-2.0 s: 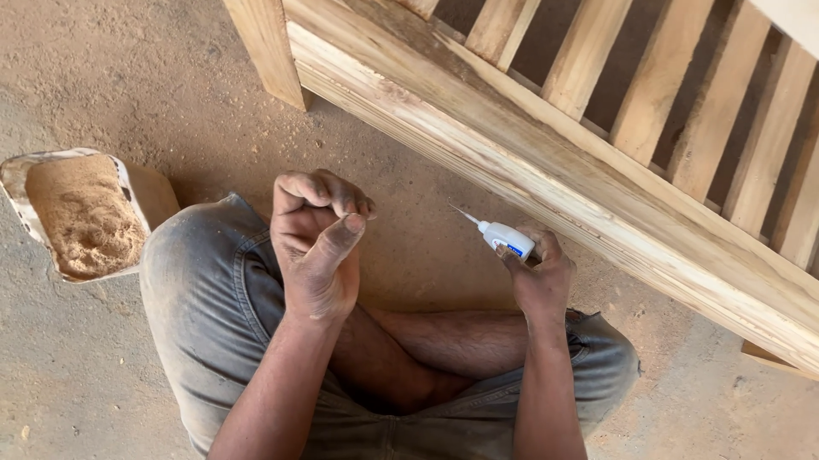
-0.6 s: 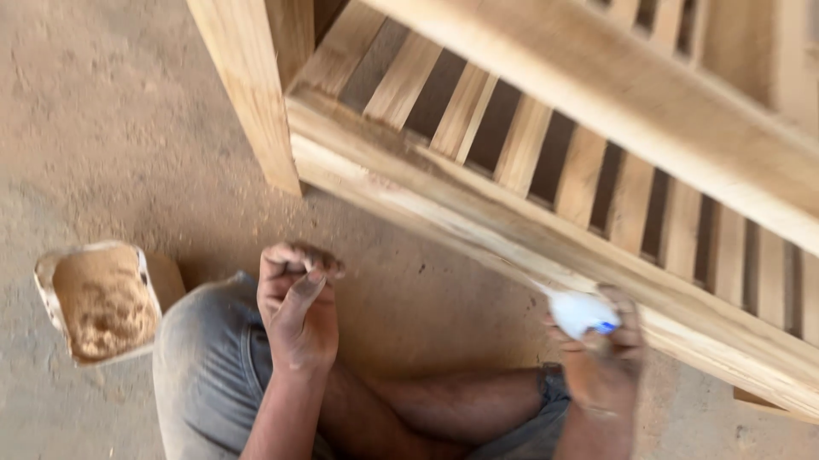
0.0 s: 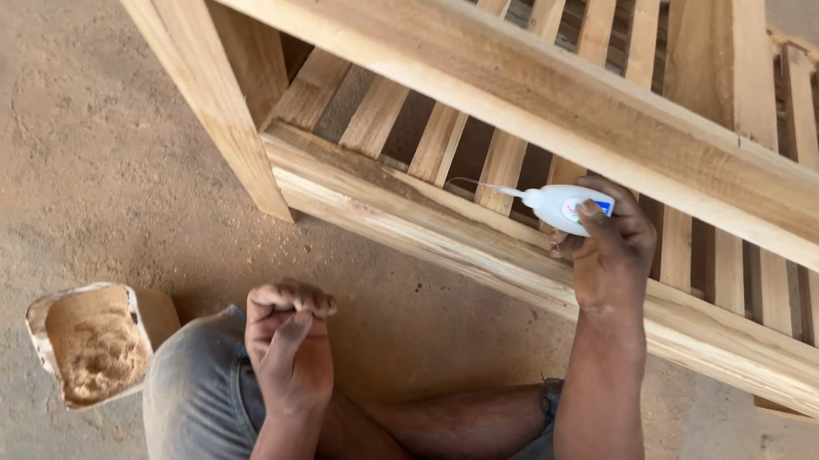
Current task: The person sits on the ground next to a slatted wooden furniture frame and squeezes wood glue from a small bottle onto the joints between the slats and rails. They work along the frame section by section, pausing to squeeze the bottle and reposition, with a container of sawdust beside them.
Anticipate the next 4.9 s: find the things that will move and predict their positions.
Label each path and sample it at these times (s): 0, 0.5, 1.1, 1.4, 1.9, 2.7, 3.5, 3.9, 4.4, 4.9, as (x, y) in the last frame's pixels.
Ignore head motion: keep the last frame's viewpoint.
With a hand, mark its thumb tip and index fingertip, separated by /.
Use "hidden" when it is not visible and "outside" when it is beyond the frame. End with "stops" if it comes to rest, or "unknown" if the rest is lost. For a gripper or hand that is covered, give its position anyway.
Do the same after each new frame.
small white glue bottle: (568, 207) (546, 180) (539, 185) (528, 183) (523, 184) (474, 327) (414, 334) (400, 331) stops
left hand: (303, 312)/(285, 299) (342, 292)/(329, 284) (350, 296)/(336, 291) (347, 296)/(336, 293) (347, 297)/(333, 293) (343, 303)/(314, 289) (349, 328)/(320, 325) (366, 354)/(342, 352) (383, 388)/(367, 370) (384, 414)/(372, 306)
right hand: (584, 204)/(582, 183) (563, 184)/(564, 168) (561, 187)/(560, 171) (549, 185)/(550, 170) (546, 187)/(546, 172) (466, 340)/(482, 317) (422, 349)/(431, 322) (474, 371)/(479, 362) (409, 386)/(407, 373) (405, 409)/(408, 395)

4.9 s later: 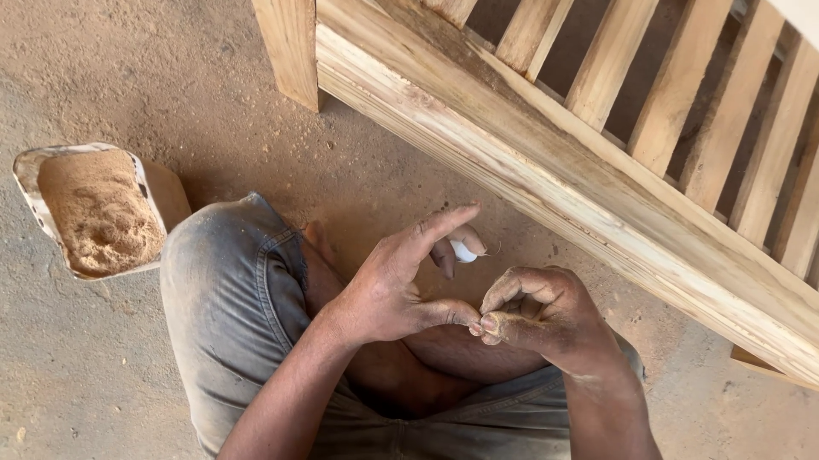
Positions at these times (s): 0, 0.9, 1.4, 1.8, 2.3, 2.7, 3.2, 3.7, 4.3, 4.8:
left hand: (478, 333)/(479, 208) (467, 359)/(500, 228) (454, 364)/(497, 233) (458, 372)/(503, 240) (451, 384)/(507, 247) (454, 381)/(501, 249) (455, 375)/(498, 259) (458, 363)/(502, 252) (456, 372)/(498, 259) (457, 373)/(503, 259)
right hand: (492, 330)/(491, 315) (482, 347)/(480, 336) (470, 350)/(467, 338) (477, 359)/(474, 349) (479, 374)/(469, 353) (472, 370)/(469, 353) (468, 361)/(469, 351) (472, 352)/(476, 346) (470, 360)/(470, 349) (471, 356)/(477, 355)

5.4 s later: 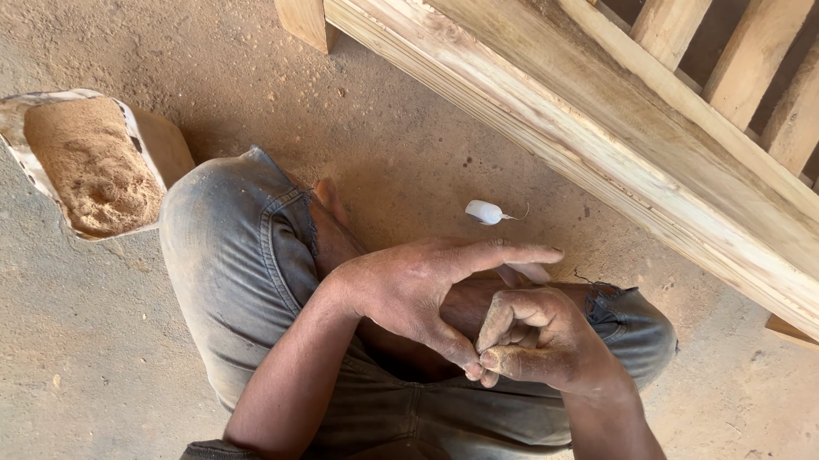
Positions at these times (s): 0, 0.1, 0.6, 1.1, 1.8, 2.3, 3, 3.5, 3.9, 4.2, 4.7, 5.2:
left hand: (471, 382)/(548, 260) (471, 384)/(549, 260) (471, 389)/(546, 261) (456, 395)/(546, 267) (531, 321)/(586, 220) (520, 323)/(580, 218) (533, 343)/(581, 196) (551, 314)/(593, 214) (549, 289)/(596, 211) (547, 284)/(600, 226) (551, 270)/(601, 213) (551, 268)/(589, 215)
right hand: (494, 361)/(493, 355) (492, 360)/(491, 355) (477, 359)/(488, 358) (473, 376)/(486, 369) (537, 318)/(532, 307) (521, 321)/(526, 309) (525, 332)/(527, 321) (536, 320)/(554, 305) (530, 294)/(544, 287) (525, 293)/(542, 289) (524, 291)/(533, 283) (553, 290)/(574, 294)

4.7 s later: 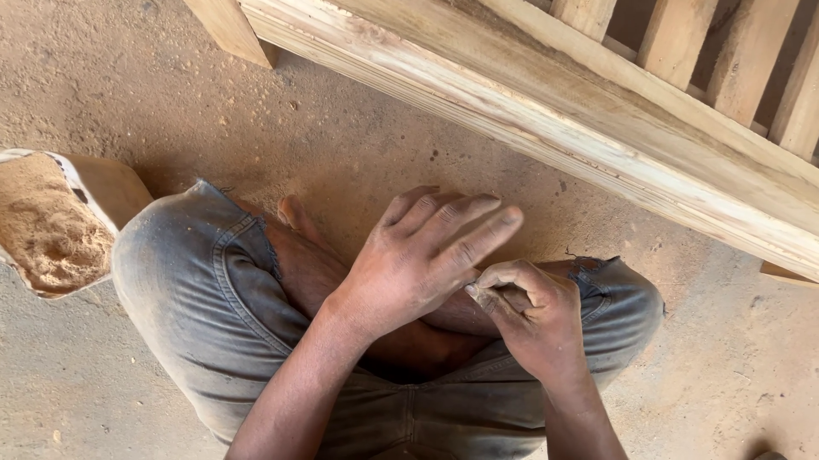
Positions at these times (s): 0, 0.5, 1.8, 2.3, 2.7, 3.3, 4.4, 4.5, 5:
left hand: (490, 271)/(517, 211) (484, 271)/(503, 217) (496, 281)/(468, 276) (517, 295)/(498, 292) (523, 300)/(506, 293) (552, 316)/(532, 318) (521, 356)/(518, 311) (523, 360)/(520, 313) (514, 363)/(515, 311)
right hand: (476, 292)/(482, 283) (500, 288)/(521, 289) (482, 272)/(488, 268) (490, 290)/(490, 283) (491, 292)/(492, 285) (533, 328)/(549, 316) (527, 349)/(528, 342) (529, 357)/(528, 348) (514, 356)/(515, 348)

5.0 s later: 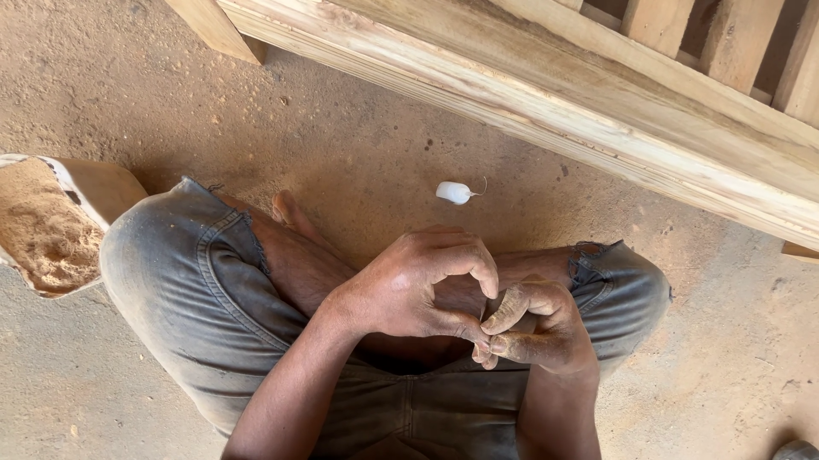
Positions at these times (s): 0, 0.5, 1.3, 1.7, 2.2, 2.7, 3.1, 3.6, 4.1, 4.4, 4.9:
left hand: (486, 347)/(485, 294) (481, 343)/(485, 287) (467, 342)/(492, 247) (456, 330)/(481, 223) (449, 344)/(480, 219) (442, 357)/(485, 231) (447, 356)/(490, 228) (449, 347)/(509, 235) (352, 323)/(369, 309) outside (51, 262)/(43, 263)
right hand: (491, 341)/(491, 333) (496, 342)/(487, 330) (476, 325)/(473, 325) (451, 321)/(443, 313) (446, 320)/(446, 320) (450, 331)/(445, 334) (457, 337)/(452, 335) (460, 335)/(461, 333) (460, 271)/(459, 264) (418, 286)/(418, 274) (516, 302)/(522, 285)

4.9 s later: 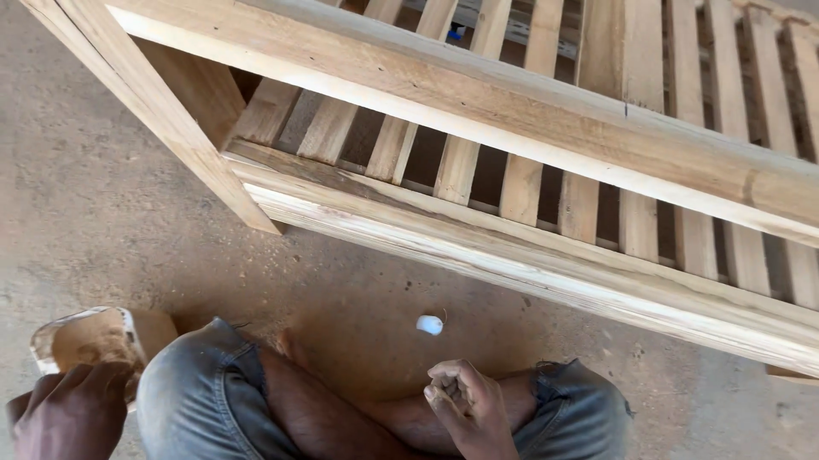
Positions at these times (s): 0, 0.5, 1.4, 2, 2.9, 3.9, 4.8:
left hand: (120, 375)/(115, 375) (136, 323)/(127, 334) (482, 241)/(473, 192) (456, 244)/(449, 196) (502, 271)/(494, 211) (463, 287)/(466, 256) (479, 281)/(487, 253)
right hand: (430, 392)/(434, 379) (426, 390)/(430, 378) (425, 420)/(435, 393) (405, 419)/(413, 390) (396, 409)/(403, 380) (385, 408)/(391, 378) (382, 391)/(389, 362)

